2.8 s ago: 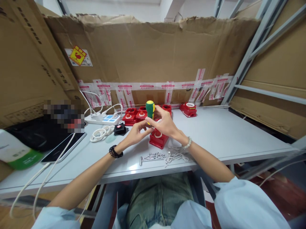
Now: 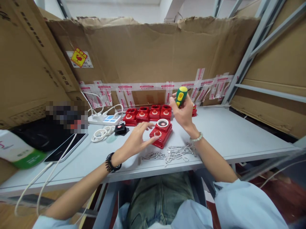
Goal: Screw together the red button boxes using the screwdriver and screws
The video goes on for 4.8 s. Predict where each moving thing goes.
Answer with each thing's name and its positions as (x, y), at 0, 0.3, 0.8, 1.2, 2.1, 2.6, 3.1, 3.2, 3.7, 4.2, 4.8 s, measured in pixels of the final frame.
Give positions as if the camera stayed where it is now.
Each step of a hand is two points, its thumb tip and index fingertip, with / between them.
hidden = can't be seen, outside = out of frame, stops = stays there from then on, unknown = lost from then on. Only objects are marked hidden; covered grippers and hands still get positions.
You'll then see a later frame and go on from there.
green and yellow screwdriver: (180, 98) (182, 102) (175, 107) (173, 109) (186, 106) (185, 106) (184, 107) (184, 107) (184, 106) (184, 107) (178, 108)
red button box cover: (161, 130) (165, 129) (156, 132) (153, 121) (168, 103) (167, 104) (165, 106) (165, 106) (166, 106) (165, 107) (160, 114)
red button box base: (160, 141) (165, 135) (158, 139) (155, 137) stops
white plastic ring: (163, 123) (164, 123) (158, 127) (153, 117) (170, 97) (169, 99) (166, 101) (167, 101) (168, 101) (166, 103) (158, 110)
clear glass disc: hidden hidden hidden hidden (154, 127) (133, 120) (110, 140) hidden hidden hidden hidden
black square plate: hidden hidden hidden (158, 130) (158, 130) (158, 130) (158, 130) (158, 130) (157, 129) (122, 131) (120, 127)
left hand: (159, 138)/(156, 128) (168, 138)/(164, 119) (155, 143)/(162, 123) (155, 133)/(155, 112) (154, 129)/(157, 129) (136, 121)/(137, 122) (117, 141)/(116, 139) (124, 138)/(124, 134) (161, 130)/(164, 126) (127, 126)/(125, 121) (163, 118)/(164, 104)
right hand: (170, 98)/(172, 97) (177, 102)/(177, 103) (170, 108)/(172, 109) (165, 108)/(169, 115) (177, 99)/(181, 104) (176, 100)/(180, 105) (174, 101)/(178, 106) (174, 101)/(178, 106) (174, 100)/(179, 106) (174, 101)/(178, 107) (166, 105)/(172, 114)

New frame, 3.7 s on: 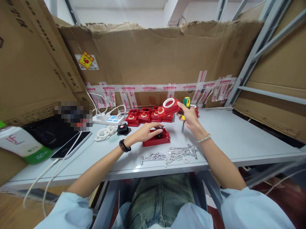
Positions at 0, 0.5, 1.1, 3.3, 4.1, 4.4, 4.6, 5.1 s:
green and yellow screwdriver: (185, 108) (185, 108) (178, 110) (168, 119) (169, 119) (171, 118) (171, 118) (167, 122)
red button box cover: (167, 107) (167, 108) (161, 116) (160, 115) (160, 114) (162, 112) (163, 112) (158, 115)
white plastic ring: (169, 103) (168, 104) (159, 112) (153, 114) (153, 113) (155, 111) (156, 110) (151, 115)
black square plate: (158, 130) (124, 131) (122, 128) stops
left hand: (162, 131)/(165, 127) (129, 127)/(127, 121) (164, 119)/(165, 106) unknown
right hand: (175, 102)/(180, 108) (175, 103)/(179, 108) (167, 107)/(173, 115) (157, 128)/(164, 109) (156, 127)/(164, 109) (157, 125)/(166, 106) (157, 125)/(167, 106) (155, 129)/(163, 110)

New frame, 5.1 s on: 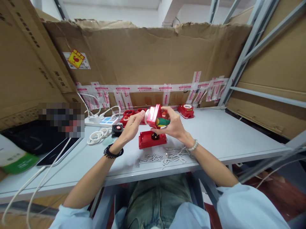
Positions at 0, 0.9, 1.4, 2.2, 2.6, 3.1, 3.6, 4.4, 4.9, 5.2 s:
green and yellow screwdriver: (163, 123) (167, 118) (166, 120) (166, 119) (166, 116) (167, 117) (176, 114) (187, 109) (180, 110) (183, 108)
red button box cover: (154, 116) (160, 111) (157, 113) (157, 114) (152, 115) (151, 134) (150, 134) (180, 115) (172, 112) (172, 112)
red button box base: (152, 139) (152, 139) (152, 139) (152, 139) (152, 139) (152, 139) (151, 141) (180, 121) (173, 119) (173, 119)
white plastic ring: (147, 116) (122, 122) (87, 137) (88, 147) stops
left hand: (145, 111)/(146, 122) (123, 118)/(123, 114) (96, 134)/(95, 133) (129, 132)/(128, 119) (154, 127)/(150, 107) (152, 143)/(155, 127) (145, 146)/(150, 125) (183, 123)/(176, 112) (175, 126)/(171, 113) (150, 133)/(150, 121)
right hand: (151, 130)/(159, 111) (156, 123)/(164, 106) (156, 124)/(162, 108) (153, 124)/(158, 111) (156, 120)/(159, 111) (158, 126)/(164, 123) unknown

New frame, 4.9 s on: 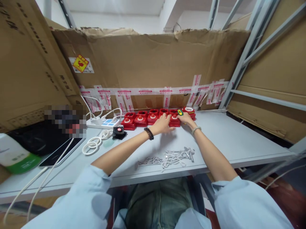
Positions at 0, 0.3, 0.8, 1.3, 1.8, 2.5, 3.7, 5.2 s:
green and yellow screwdriver: (181, 113) (183, 111) (193, 110) (205, 118) (192, 127) (170, 117) (175, 123) (180, 125)
red button box with white ring: (190, 113) (190, 113) (186, 113) (193, 121) (177, 132) (149, 136) (151, 136) (143, 132)
small metal hammer with white string: hidden hidden hidden hidden hidden hidden (164, 146) (159, 142)
left hand: (175, 129)/(171, 116) (151, 135)/(150, 123) (140, 134)/(140, 125) (141, 140)/(142, 131) (144, 143)/(145, 133) (154, 145)/(156, 126) (155, 146)/(155, 127) (147, 139)/(145, 124)
right hand: (178, 117)/(178, 119) (179, 113)/(182, 114) (184, 116)/(194, 112) (195, 125)/(202, 120) (185, 138)/(187, 130) (163, 120)/(169, 123) (170, 121)/(173, 123) (176, 124)/(175, 124)

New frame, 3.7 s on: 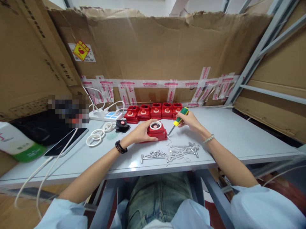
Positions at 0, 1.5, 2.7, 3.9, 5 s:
green and yellow screwdriver: (180, 118) (186, 120) (185, 120) (177, 119) (183, 117)
red button box with white ring: (156, 130) (148, 126) (148, 126) (146, 124) (154, 126)
small metal hammer with white string: (169, 141) (163, 136) (163, 136) (159, 136) (162, 133)
left hand: (159, 140)/(159, 122) (152, 133)/(149, 118) (151, 134)/(150, 118) (151, 132)/(150, 115) (160, 133)/(160, 134)
right hand: (175, 116)/(178, 118) (182, 119)/(181, 119) (182, 117)/(181, 118) (173, 116)/(175, 118) (178, 112)/(182, 114)

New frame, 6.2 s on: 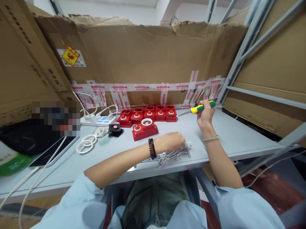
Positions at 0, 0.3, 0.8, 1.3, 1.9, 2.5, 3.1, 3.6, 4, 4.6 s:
green and yellow screwdriver: (201, 107) (198, 109) (167, 105) (165, 111) (160, 111) stops
red button box with white ring: (145, 130) (145, 130) (147, 128) (149, 134) (150, 134) (150, 134) (149, 137) stops
left hand: (180, 148)/(178, 146) (181, 148)/(179, 144) (149, 133)/(147, 121) (158, 137)/(158, 124) (158, 137)/(157, 125) (159, 135)/(158, 126) (165, 127)/(159, 128) (164, 128)/(159, 126) (163, 128)/(161, 127) (163, 127)/(158, 126)
right hand: (202, 99)/(204, 104) (199, 101)/(201, 105) (164, 100)/(167, 97) (160, 107)/(163, 106) (150, 105)/(163, 105) (152, 111)/(154, 106) (150, 113)/(156, 111) (150, 113)/(156, 110) (152, 112)/(157, 111) (153, 112)/(157, 111)

